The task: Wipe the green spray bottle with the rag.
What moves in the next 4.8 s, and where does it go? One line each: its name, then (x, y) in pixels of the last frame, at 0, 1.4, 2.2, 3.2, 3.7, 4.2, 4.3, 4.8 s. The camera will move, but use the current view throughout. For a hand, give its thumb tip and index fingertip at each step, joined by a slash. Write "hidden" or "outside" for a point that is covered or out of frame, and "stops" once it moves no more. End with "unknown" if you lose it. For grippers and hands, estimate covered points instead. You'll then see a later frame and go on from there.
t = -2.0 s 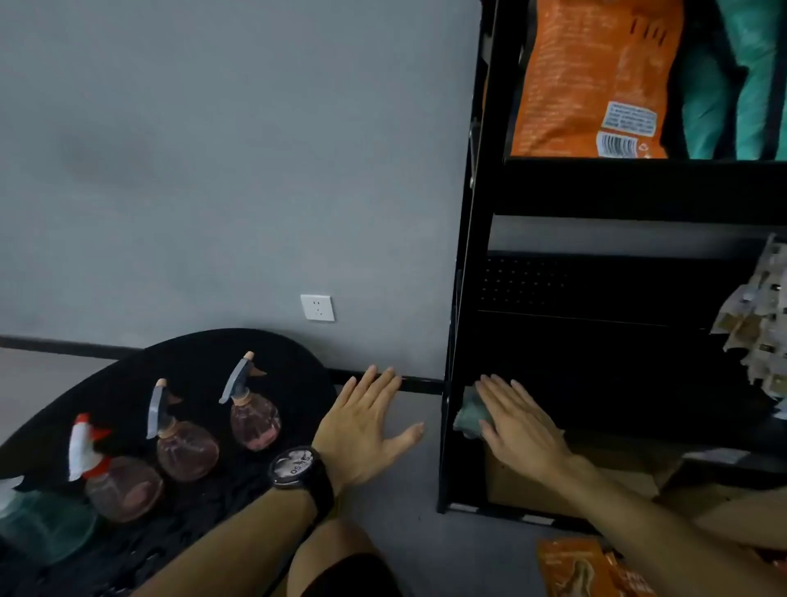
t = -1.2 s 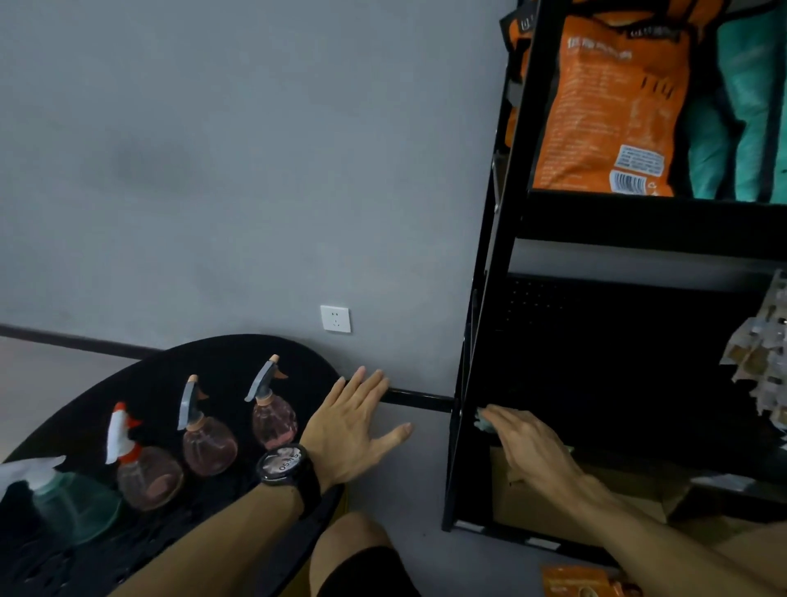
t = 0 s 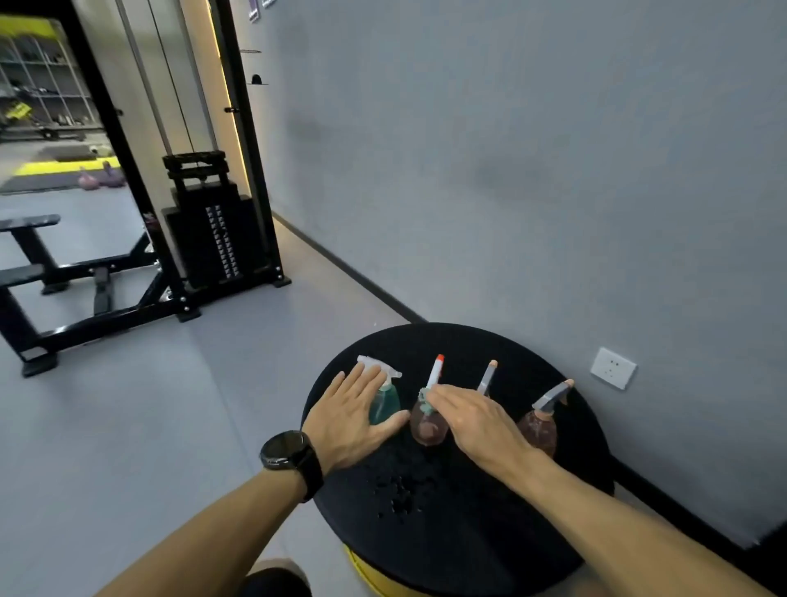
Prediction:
green rag: (424, 400) (394, 379) (366, 410) (374, 413) (382, 431) (375, 425) (373, 413) (374, 411)
green spray bottle with white trigger: (384, 400) (386, 418) (365, 445) (376, 439) (376, 429) (373, 423) (375, 430) (374, 423)
left hand: (406, 409)/(386, 363) (381, 376)/(378, 381) (355, 390)/(379, 403) (377, 385)/(401, 399) (367, 376)/(386, 392) (366, 372)/(392, 388) stops
right hand: (446, 418)/(429, 396) (408, 390)/(396, 372) (359, 416)/(360, 411) (374, 418)/(372, 386) (372, 439)/(374, 402) (357, 440)/(366, 385) (354, 430)/(364, 374) (359, 437)/(369, 375)

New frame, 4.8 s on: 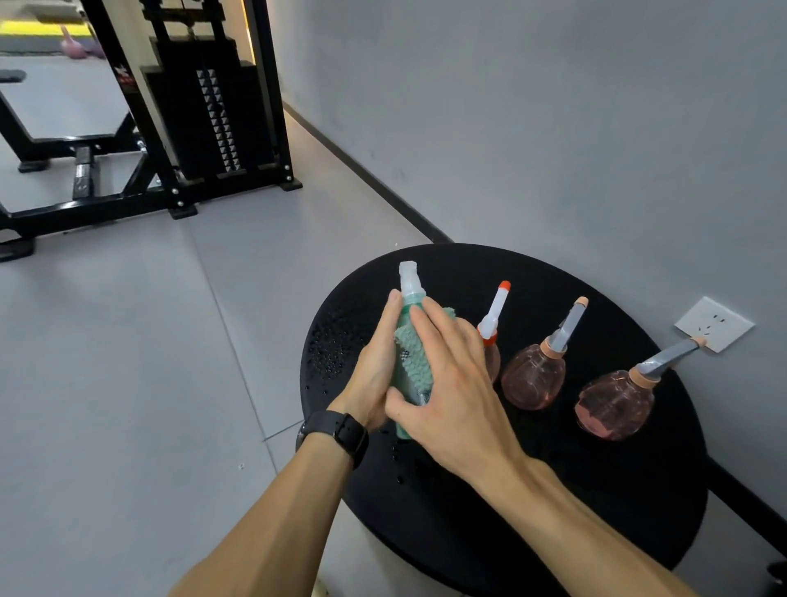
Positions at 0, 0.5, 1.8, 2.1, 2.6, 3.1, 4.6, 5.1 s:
green rag: (414, 354) (396, 335) (396, 305) (399, 336) (394, 306) (385, 307) (395, 329) (392, 297)
green spray bottle with white trigger: (406, 366) (394, 376) (399, 358) (390, 349) (391, 345) (382, 341) (383, 331) (388, 337)
left hand: (406, 289)/(446, 321) (397, 303)/(440, 322) (399, 296)/(438, 306) (403, 295)/(433, 314) (387, 292)/(426, 297) (378, 286)/(422, 302) (387, 283)/(423, 299) (388, 292)/(427, 311)
right hand: (388, 389)/(411, 298) (399, 351)/(392, 298) (402, 313)/(400, 273) (400, 345)/(399, 296) (395, 313)/(394, 271) (387, 316)/(387, 271) (394, 333)/(394, 284) (393, 306)/(394, 261)

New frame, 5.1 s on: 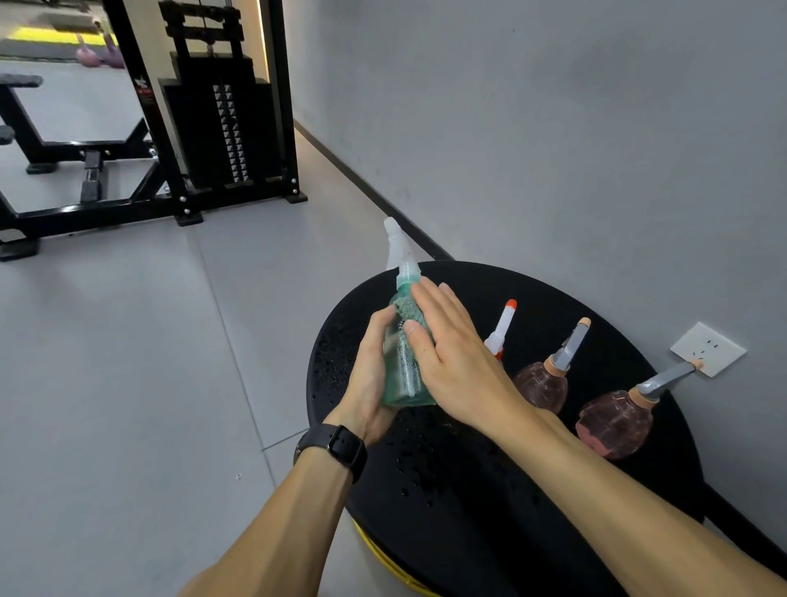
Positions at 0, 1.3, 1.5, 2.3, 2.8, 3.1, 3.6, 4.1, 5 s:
green rag: (409, 310) (416, 307) (413, 296) (414, 334) (403, 292) (393, 313) (408, 329) (402, 302) (405, 323)
green spray bottle with white trigger: (405, 348) (407, 344) (412, 350) (400, 342) (407, 356) (397, 358) (404, 355) (408, 362) (385, 359)
left hand: (406, 306)/(442, 325) (408, 301)/(444, 314) (406, 305)/(447, 326) (398, 299)/(422, 313) (402, 301)/(431, 311) (391, 313)/(428, 322) (403, 297)/(440, 316) (396, 307)/(437, 321) (364, 322)/(422, 330)
right hand: (411, 319)/(412, 276) (416, 312)/(419, 272) (418, 301)/(420, 264) (411, 342)/(415, 296) (405, 301)/(406, 266) (396, 323)/(393, 283) (407, 332)/(404, 287) (404, 309)/(403, 271) (410, 339)/(412, 294)

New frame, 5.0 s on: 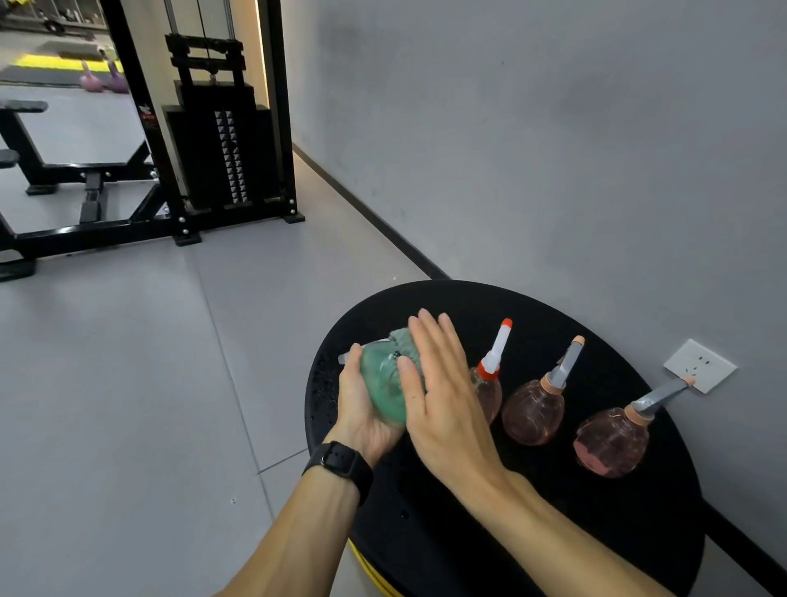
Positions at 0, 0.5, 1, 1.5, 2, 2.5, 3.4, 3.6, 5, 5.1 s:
green rag: (405, 343) (397, 362) (371, 342) (419, 346) (451, 352) (397, 299) (409, 286) (420, 307) (431, 304) (443, 293)
green spray bottle with white trigger: (385, 379) (376, 353) (379, 378) (410, 387) (418, 384) (415, 399) (423, 395) (418, 388) (408, 360) (413, 370)
left hand: (364, 342)/(420, 350) (357, 338)/(409, 354) (370, 335)/(406, 332) (416, 329)/(445, 353) (418, 324)/(431, 335) (413, 329)/(434, 341) (418, 332)/(437, 333) (410, 326)/(426, 331) (440, 358)/(435, 333) (443, 357)/(436, 333)
right hand: (410, 359)/(411, 315) (389, 402)/(369, 356) (437, 420)/(453, 386) (414, 352)/(412, 306) (451, 362)/(443, 311) (404, 317)/(403, 281) (442, 310)/(421, 271) (450, 332)/(429, 295) (460, 324)/(438, 293) (470, 315)/(453, 283)

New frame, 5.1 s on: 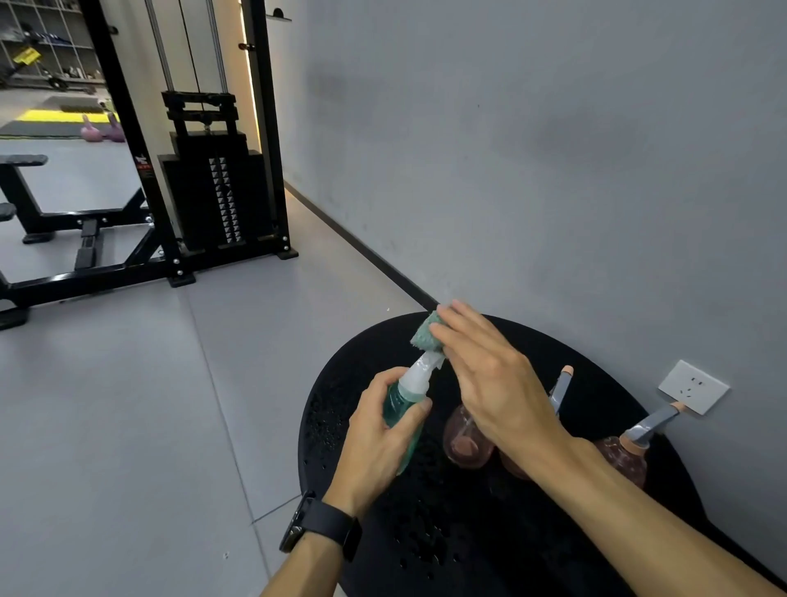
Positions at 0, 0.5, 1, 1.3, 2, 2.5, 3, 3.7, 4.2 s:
green rag: (427, 334) (386, 369) (427, 333) (434, 336) (420, 368) (407, 334) (394, 357) (408, 345) (403, 383)
green spray bottle with white trigger: (401, 412) (408, 450) (400, 462) (402, 462) (415, 469) (419, 462) (416, 471) stops
left hand: (431, 398)/(423, 374) (424, 402)/(420, 384) (431, 389)/(409, 386) (419, 379)/(420, 387) (417, 381)/(415, 379) (409, 365)/(432, 366) (407, 374)/(428, 372) (407, 366)/(435, 371) (413, 373)/(436, 378)
right hand: (455, 355)/(436, 324) (429, 402)/(392, 358) (448, 343)/(431, 318) (453, 348)/(438, 320) (434, 386)/(426, 349) (425, 353)/(420, 315) (417, 374)/(404, 342) (427, 364)/(418, 329) (422, 397)/(408, 366)

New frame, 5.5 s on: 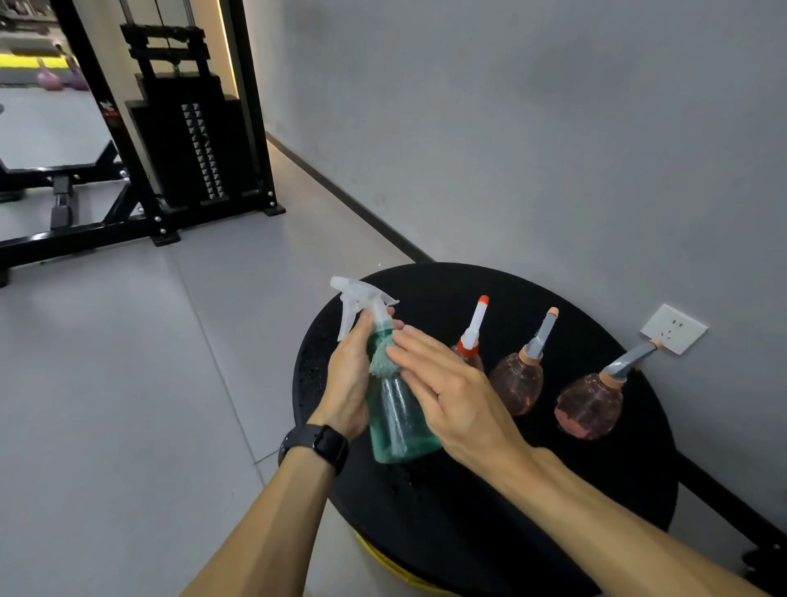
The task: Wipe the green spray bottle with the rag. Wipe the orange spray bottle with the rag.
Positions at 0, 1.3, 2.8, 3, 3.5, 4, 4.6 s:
green rag: (384, 358) (470, 391) (513, 386) (519, 385) (524, 388) (511, 350) (470, 389)
green spray bottle with white trigger: (397, 400) (382, 365) (375, 373) stops
orange spray bottle with white and orange trigger: (469, 359) (469, 359) (469, 359) (469, 359) (485, 379) (490, 391) (472, 384)
left hand: (374, 309)/(406, 324) (383, 329)/(366, 328) (471, 351)/(455, 319) (481, 365)/(445, 327) (488, 359)/(477, 351) (482, 321)/(473, 340) (465, 314)/(472, 329)
right hand: (405, 372)/(389, 340) (481, 412)/(479, 375) (525, 408)/(524, 375) (530, 407)/(532, 373) (535, 410)/(535, 375) (523, 364)/(522, 329) (484, 408)/(470, 375)

